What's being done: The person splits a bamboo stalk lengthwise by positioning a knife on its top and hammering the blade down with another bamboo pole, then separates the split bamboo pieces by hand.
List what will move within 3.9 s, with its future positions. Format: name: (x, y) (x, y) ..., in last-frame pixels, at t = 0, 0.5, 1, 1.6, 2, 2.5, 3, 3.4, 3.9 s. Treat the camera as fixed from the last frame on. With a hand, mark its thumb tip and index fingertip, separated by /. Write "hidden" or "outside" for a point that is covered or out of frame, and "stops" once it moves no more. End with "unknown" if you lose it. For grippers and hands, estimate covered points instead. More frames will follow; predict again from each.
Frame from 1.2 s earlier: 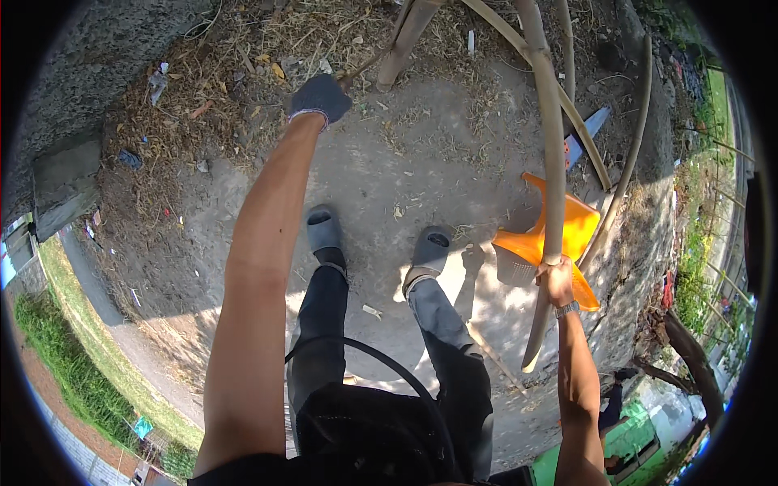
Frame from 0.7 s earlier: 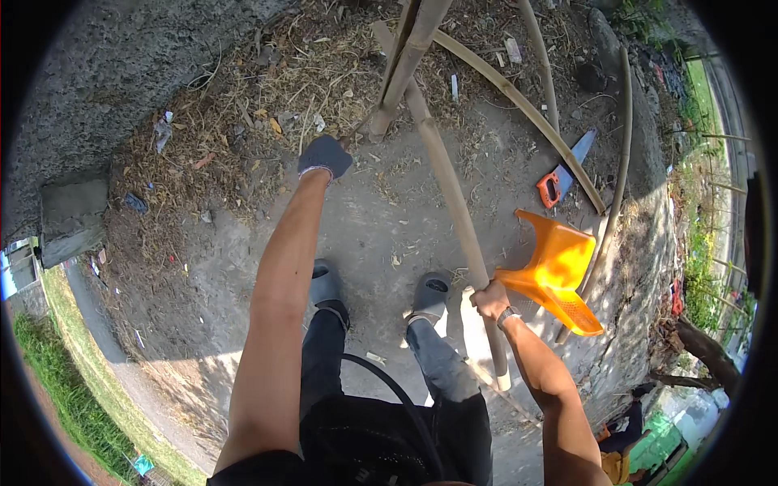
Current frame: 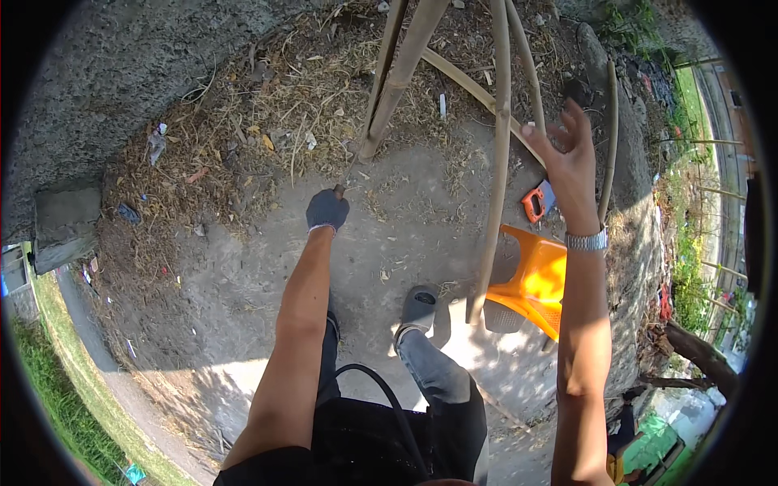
knife with wooden handle: (345, 180) (340, 204) (329, 201) stops
split bamboo half: (404, 67) outside outside hidden hidden (677, 299) hidden hidden hidden
left hand: (343, 194)/(334, 199) (325, 219)/(303, 197) unknown
right hand: (523, 128)/(567, 103) outside unknown

